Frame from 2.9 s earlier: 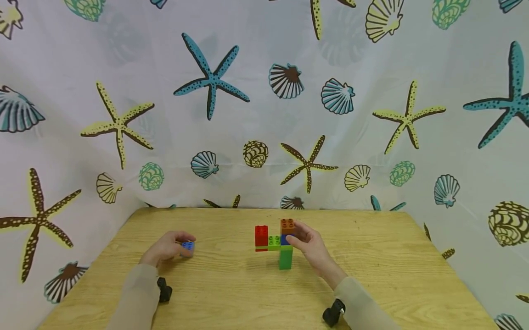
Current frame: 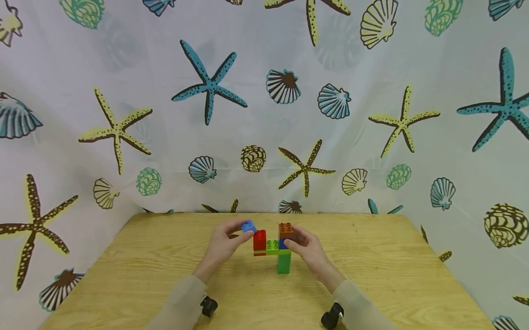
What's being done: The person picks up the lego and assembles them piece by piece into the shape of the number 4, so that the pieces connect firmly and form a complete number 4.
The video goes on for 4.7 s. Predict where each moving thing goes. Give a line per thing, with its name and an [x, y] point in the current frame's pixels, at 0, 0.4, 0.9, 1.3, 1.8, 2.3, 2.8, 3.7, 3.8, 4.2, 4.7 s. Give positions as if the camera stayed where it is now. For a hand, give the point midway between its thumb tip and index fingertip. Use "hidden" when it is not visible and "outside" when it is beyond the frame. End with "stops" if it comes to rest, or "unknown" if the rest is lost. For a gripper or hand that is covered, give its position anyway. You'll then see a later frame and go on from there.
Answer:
light blue lego brick: [249, 227] [257, 229] [260, 230] [260, 229] [260, 228] [260, 229] [261, 231] [257, 222] stops
left hand: [239, 219] [247, 222] [250, 223] [251, 223] [251, 221] [251, 220] [249, 217] [246, 217] stops

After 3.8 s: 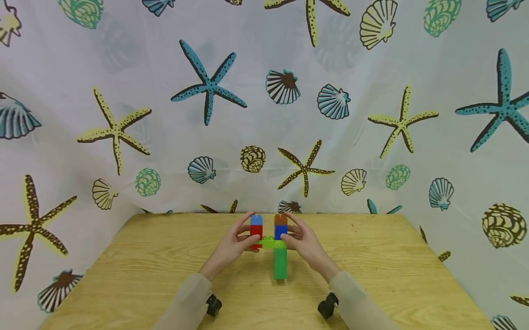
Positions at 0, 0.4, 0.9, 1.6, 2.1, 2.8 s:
light blue lego brick: [256, 220] [258, 219] [256, 219] [257, 227] [258, 231] [259, 233]
left hand: [245, 217] [245, 220] [244, 220] [244, 227] [244, 231] [244, 232]
right hand: [268, 217] [269, 221] [267, 224] [267, 228] [268, 232] [269, 233]

